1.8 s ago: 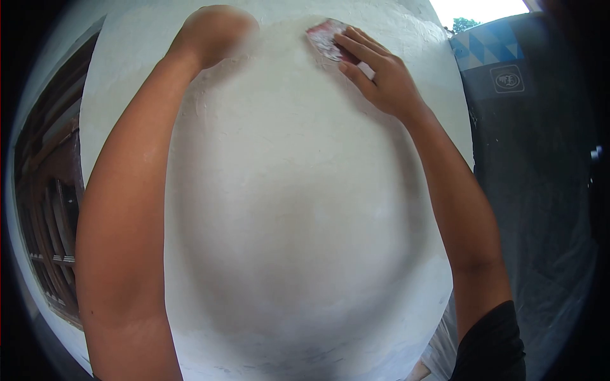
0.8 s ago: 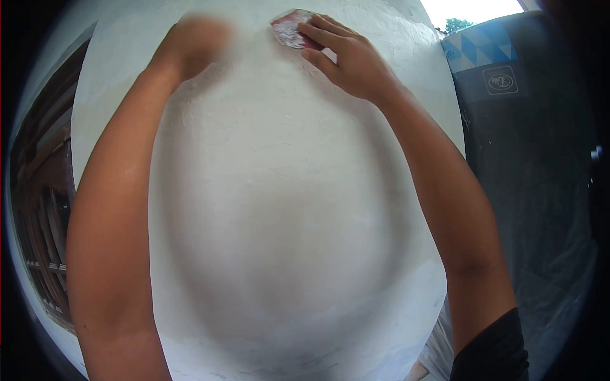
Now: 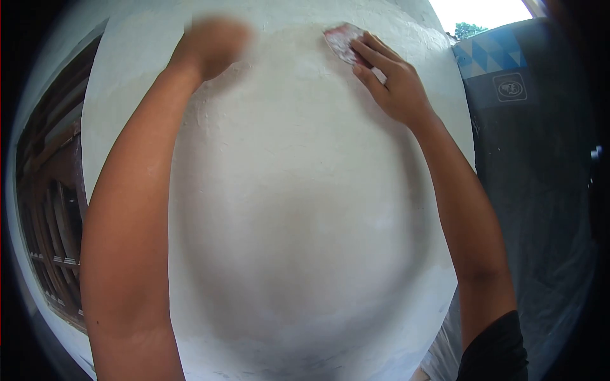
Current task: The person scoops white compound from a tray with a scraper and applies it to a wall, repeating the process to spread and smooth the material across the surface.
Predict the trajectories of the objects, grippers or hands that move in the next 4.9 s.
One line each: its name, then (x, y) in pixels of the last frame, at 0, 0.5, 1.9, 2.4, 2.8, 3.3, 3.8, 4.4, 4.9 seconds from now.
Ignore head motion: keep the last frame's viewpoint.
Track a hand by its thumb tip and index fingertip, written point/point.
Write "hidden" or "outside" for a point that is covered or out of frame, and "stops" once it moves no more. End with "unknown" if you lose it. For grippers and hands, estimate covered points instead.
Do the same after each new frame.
red plastic scraper: (348, 45) (339, 41) (344, 44) (381, 101) (396, 335) outside outside outside outside
left hand: (244, 33)/(236, 41) (243, 31)/(221, 50) (248, 27)/(223, 48) (256, 43)/(254, 28) (310, 377)/(318, 353) outside outside outside outside
right hand: (358, 68)/(356, 44) (351, 65)/(349, 38) (353, 69)/(350, 45) (384, 136)/(384, 110) (414, 341)/(407, 331) outside outside outside outside

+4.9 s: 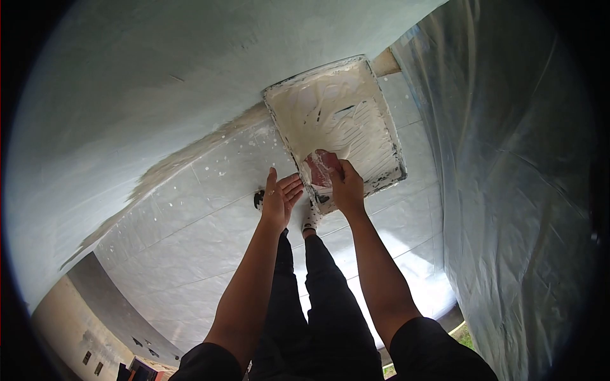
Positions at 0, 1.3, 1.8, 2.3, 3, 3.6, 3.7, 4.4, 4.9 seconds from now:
red plastic scraper: (321, 168) (343, 169) (359, 152) (475, 233) hidden hidden hidden hidden hidden
left hand: (270, 169)/(298, 175) (263, 182)/(291, 187) (249, 186)/(283, 189) (166, 230)/(198, 159) unknown
right hand: (332, 169)/(334, 163) (351, 182)/(345, 165) (404, 151)/(366, 134) (535, 227)/(519, 170) unknown

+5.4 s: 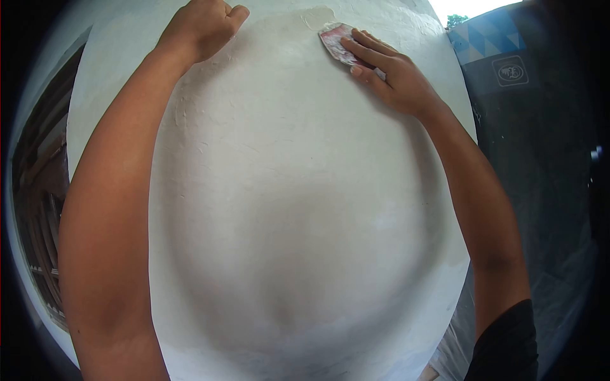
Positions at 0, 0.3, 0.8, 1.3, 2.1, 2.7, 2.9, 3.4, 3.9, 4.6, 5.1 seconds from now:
red plastic scraper: (341, 44) (341, 44) (359, 39) (338, 22) (340, 26) (333, 26) (355, 30) (347, 37) (348, 39) (329, 16) (408, 151)
left hand: (232, 13)/(213, 37) (237, 11)/(214, 33) (235, 14)/(211, 34) (239, 16)/(213, 37) (234, 15)/(211, 31) (233, 14)/(209, 34) (235, 14)/(212, 35) (231, 10)/(209, 32) (230, 15)/(207, 34) (229, 13)/(207, 31) (231, 38)/(226, 10)
right hand: (351, 67)/(344, 39) (348, 67)/(343, 39) (366, 59)/(362, 33) (348, 43)/(346, 14) (352, 46)/(346, 21) (340, 44)/(336, 18) (361, 51)/(359, 26) (354, 58)/(352, 31) (354, 65)/(352, 36) (338, 37)/(335, 13) (417, 197)/(418, 153)

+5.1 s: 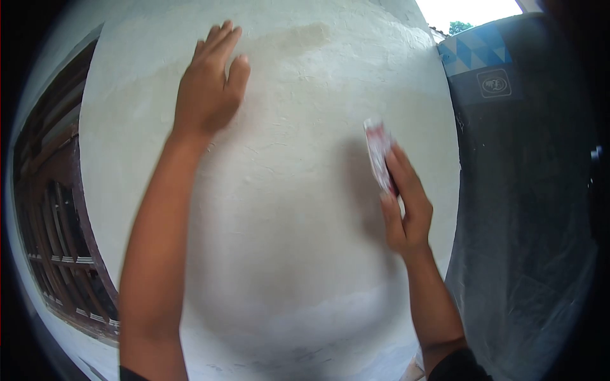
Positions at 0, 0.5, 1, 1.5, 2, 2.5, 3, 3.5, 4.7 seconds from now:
red plastic scraper: (380, 155) outside outside outside outside outside outside outside outside
left hand: (239, 57)/(235, 30) outside outside outside outside outside outside outside outside
right hand: (387, 193)/(389, 157) outside outside outside outside outside outside outside outside

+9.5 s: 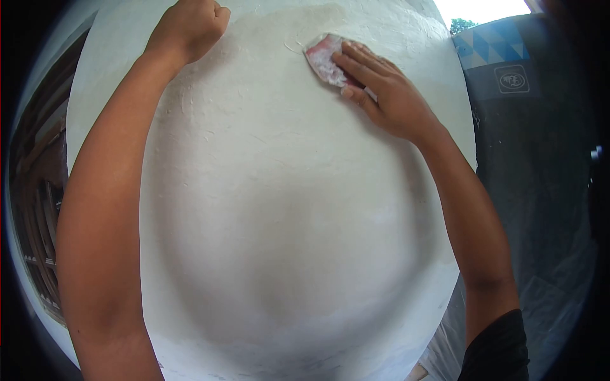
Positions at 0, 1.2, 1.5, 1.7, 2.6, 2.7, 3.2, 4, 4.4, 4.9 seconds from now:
red plastic scraper: (332, 60) (337, 48) (352, 54) (321, 44) (316, 54) (315, 55) (344, 73) (358, 69) (354, 58) (331, 68)
left hand: (209, 19)/(195, 36) (210, 16)/(196, 33) (211, 18)/(195, 37) (211, 15)/(195, 35) (221, 10)/(201, 31) (221, 7)/(200, 29) (222, 6)/(200, 28) (206, 22)/(194, 36) stops
right hand: (344, 90)/(342, 54) (348, 75)/(344, 43) (356, 82)/(353, 50) (336, 68)/(331, 35) unknown

